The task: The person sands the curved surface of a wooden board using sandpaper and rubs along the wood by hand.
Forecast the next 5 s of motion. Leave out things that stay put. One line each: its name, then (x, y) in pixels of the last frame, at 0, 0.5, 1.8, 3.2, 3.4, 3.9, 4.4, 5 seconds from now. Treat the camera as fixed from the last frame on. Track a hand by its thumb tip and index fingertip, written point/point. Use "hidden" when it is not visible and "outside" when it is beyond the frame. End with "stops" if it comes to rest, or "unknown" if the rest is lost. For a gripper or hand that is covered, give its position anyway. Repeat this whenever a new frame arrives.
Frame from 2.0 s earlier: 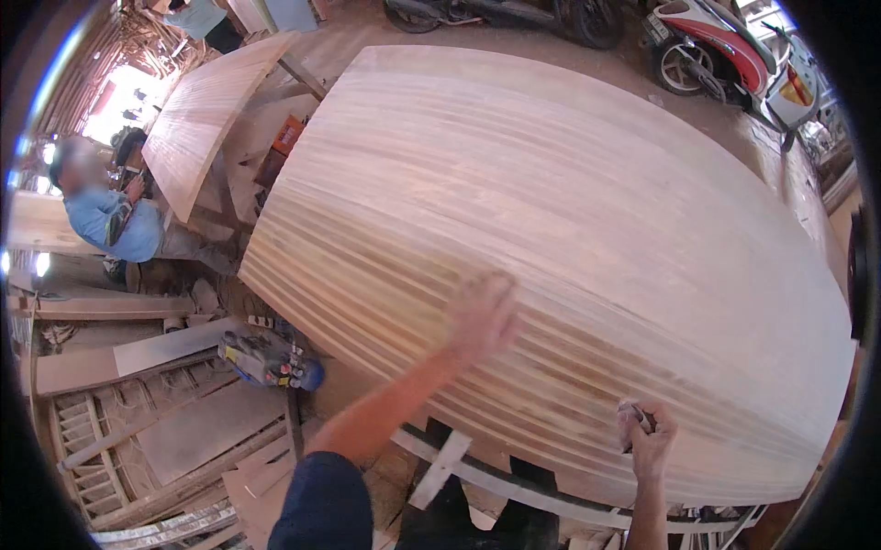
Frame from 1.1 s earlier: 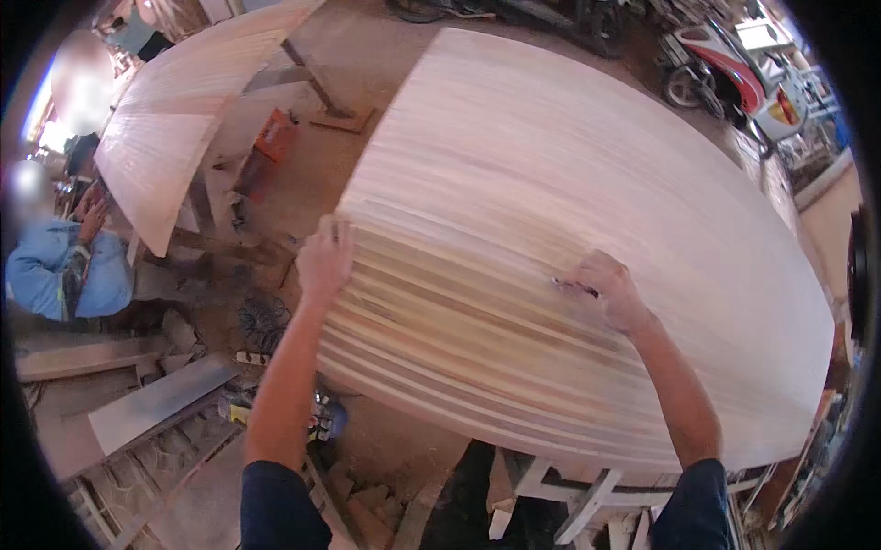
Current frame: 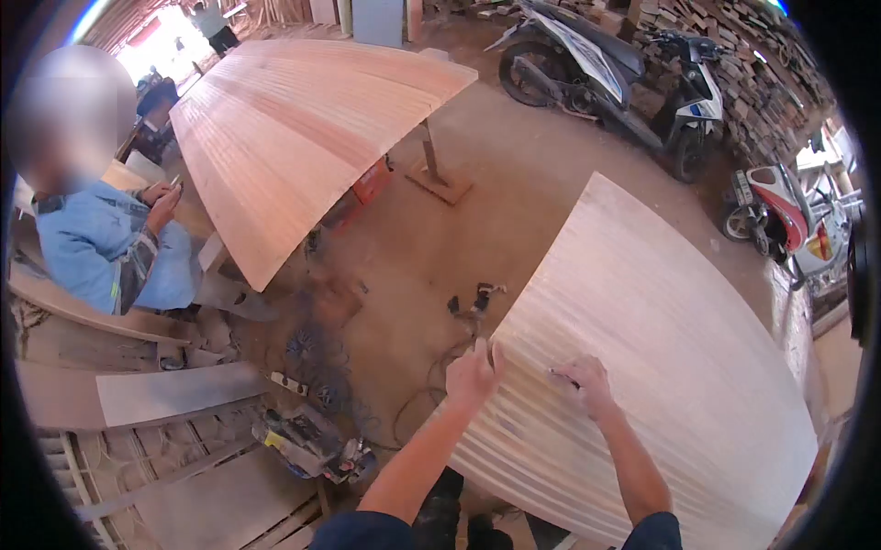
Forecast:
folded sandpaper piece: (566, 377) (545, 366) hidden hidden hidden hidden hidden hidden
small gray sandpaper piece: hidden hidden (558, 460) (654, 429) hidden hidden hidden hidden
left hand: (498, 346)/(483, 352) (499, 347)/(485, 351) (569, 466)/(559, 452) (647, 444)/(653, 442) (592, 413)/(611, 410) (652, 450)/(662, 446) (683, 464)/(686, 462) (658, 448)/(661, 443)
right hand: (557, 378)/(555, 373) (534, 366)/(531, 357) outside/(555, 541) outside outside (620, 549)/(619, 549) stops

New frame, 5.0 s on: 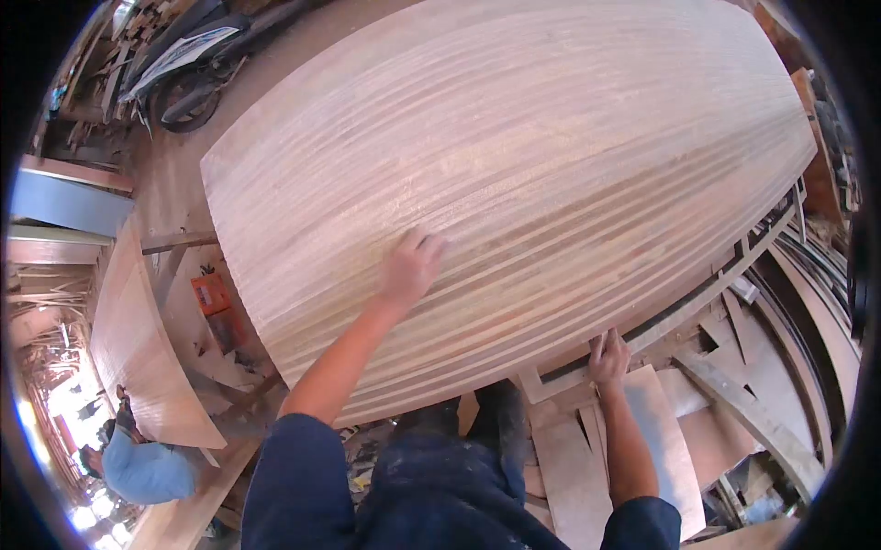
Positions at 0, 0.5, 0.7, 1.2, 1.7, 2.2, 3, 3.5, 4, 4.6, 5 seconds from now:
small gray sandpaper piece: hidden hidden hidden hidden hidden hidden hidden (403, 252) (677, 129) (641, 143) hidden
left hand: (458, 242)/(457, 233) (472, 241)/(476, 230) (528, 214)/(535, 196) (462, 247)/(471, 224) (388, 287)/(393, 268) (331, 322)/(328, 302) (388, 288)/(393, 265) (419, 266)/(425, 252) (685, 142)/(678, 137) (653, 156)/(644, 151) (595, 178)/(591, 174)

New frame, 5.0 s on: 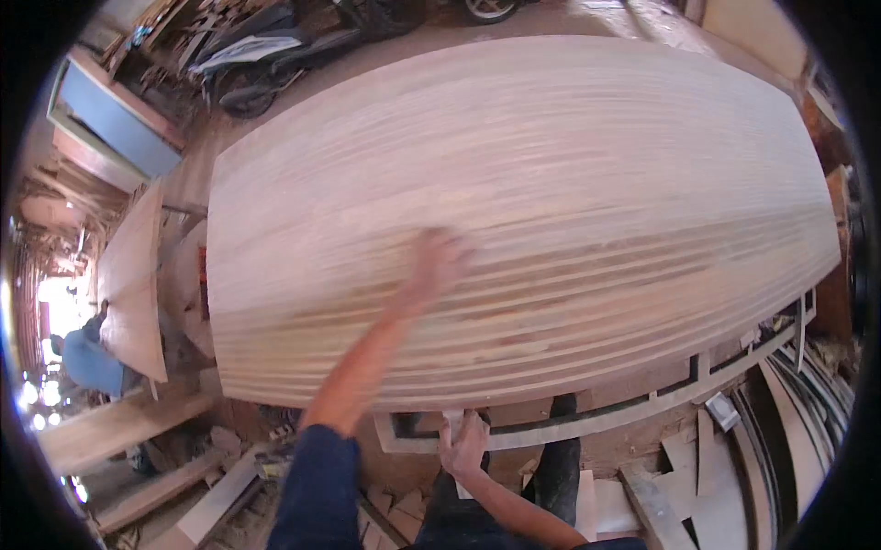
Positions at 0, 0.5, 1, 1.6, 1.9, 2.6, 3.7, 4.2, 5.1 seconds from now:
small gray sandpaper piece: hidden hidden hidden (410, 262) (390, 269) hidden (762, 197) (750, 200) (722, 209)
left hand: (472, 252)/(471, 248) (548, 256)/(553, 239) (467, 256)/(477, 241) (426, 271)/(428, 257) (409, 270)/(411, 251) (582, 248)/(580, 229) (765, 207)/(764, 204) (721, 220)/(723, 215) (724, 217)/(731, 209)
right hand: (446, 422)/(466, 404) (645, 396)/(648, 383) (637, 388)/(641, 380) (639, 392)/(643, 382) (638, 392)/(643, 380) (638, 395)/(641, 384) (652, 408)/(653, 396) (764, 325)/(765, 317) (753, 330)/(755, 323)

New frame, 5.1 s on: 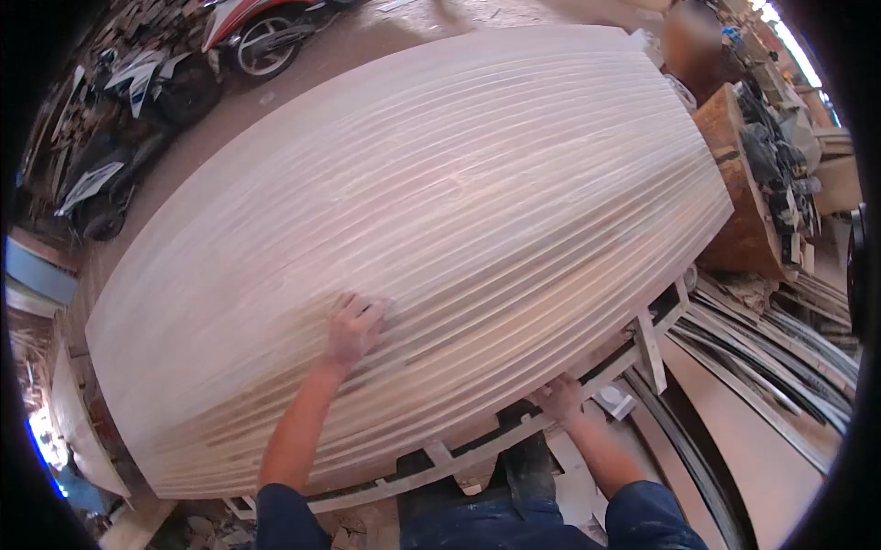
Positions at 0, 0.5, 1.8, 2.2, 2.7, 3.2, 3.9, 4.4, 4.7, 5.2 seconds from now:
folded sandpaper piece: hidden hidden hidden (657, 309) (690, 288) (683, 299) (693, 286) (678, 288) (596, 304) (562, 273)
small gray sandpaper piece: (369, 311) (619, 181) (588, 200) (617, 299) hidden hidden hidden hidden hidden hidden
left hand: (380, 315)/(387, 303) (623, 187)/(626, 182) (588, 202)/(592, 194) (625, 291)/(617, 288) (588, 227)/(557, 216) (715, 160)/(700, 148) (667, 181)/(656, 169) (418, 308)/(410, 293) (289, 371)/(280, 361) (343, 345)/(326, 338)
right hand: (536, 387)/(541, 375) (622, 373)/(619, 371) (676, 311)/(678, 303) (658, 314)/(652, 287) (686, 294)/(686, 278) (684, 297)/(682, 289) (693, 287)/(689, 279) (666, 284)/(679, 270) (592, 319)/(590, 290) (562, 272)/(560, 258)

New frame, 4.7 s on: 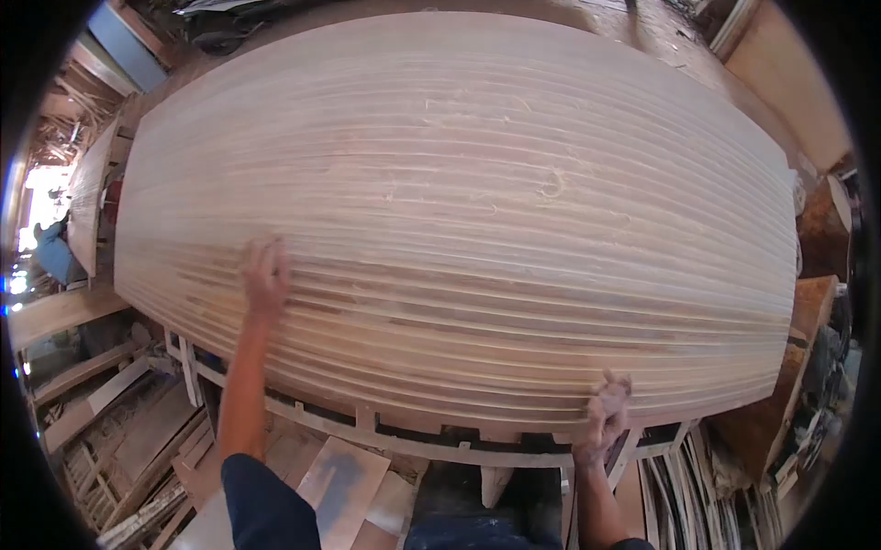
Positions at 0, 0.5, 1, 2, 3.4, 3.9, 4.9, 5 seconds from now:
folded sandpaper piece: (608, 395) (601, 342) (621, 274) (568, 271) (562, 266) (630, 296) (733, 350) (721, 352)
left hand: (282, 254)/(280, 241) (344, 263)/(333, 246) (608, 312)/(596, 279) (345, 261)/(336, 241) (350, 261)/(342, 240) (350, 266)/(340, 245) (677, 322)/(678, 293) (631, 314)/(632, 283)
right hand: (594, 407)/(613, 377) (601, 342)/(608, 326) (620, 271)/(620, 250) (564, 278)/(548, 263) (550, 273)/(545, 270) (410, 276)/(403, 264) (729, 348)/(732, 335) (717, 352)/(719, 338)

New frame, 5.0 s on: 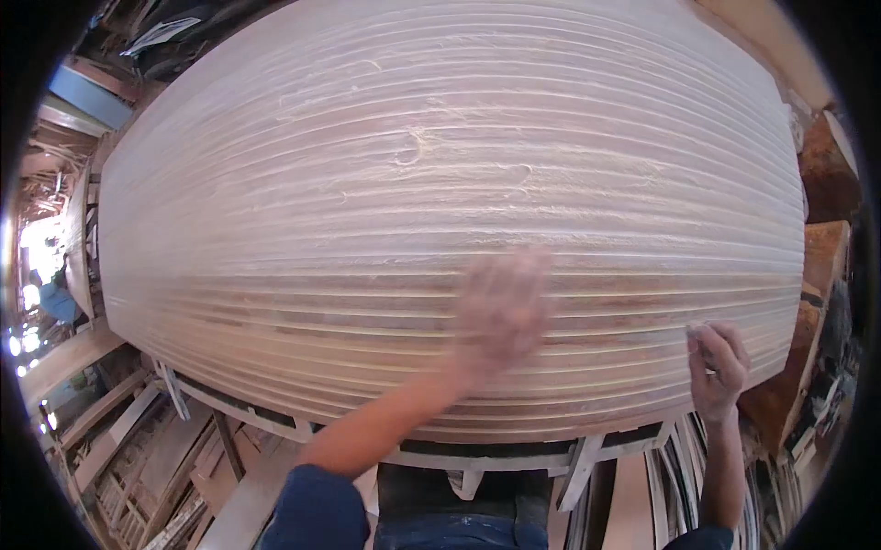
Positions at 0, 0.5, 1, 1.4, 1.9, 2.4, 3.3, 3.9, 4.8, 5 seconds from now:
folded sandpaper piece: (702, 346) (379, 357) (266, 318) (274, 320) (272, 319) (193, 270) (159, 254) (158, 257) (165, 259) (149, 259)
small gray sandpaper piece: hidden (208, 277) (156, 278) (140, 276) hidden hidden (126, 284) stops
left hand: (548, 300)/(546, 256) (216, 277)/(212, 257) (159, 274)/(156, 261) (143, 273)/(140, 264) (166, 277)/(161, 263) (143, 275)/(140, 266) (124, 275)/(123, 271) stops
right hand: (697, 344)/(697, 327) (379, 354)/(365, 341) (266, 317)/(261, 308) (273, 314)/(275, 308) (269, 314)/(277, 306) (197, 273)/(193, 264) (161, 259)/(157, 256) (160, 263)/(156, 261) (167, 264)/(163, 262) (149, 261)/(146, 262)

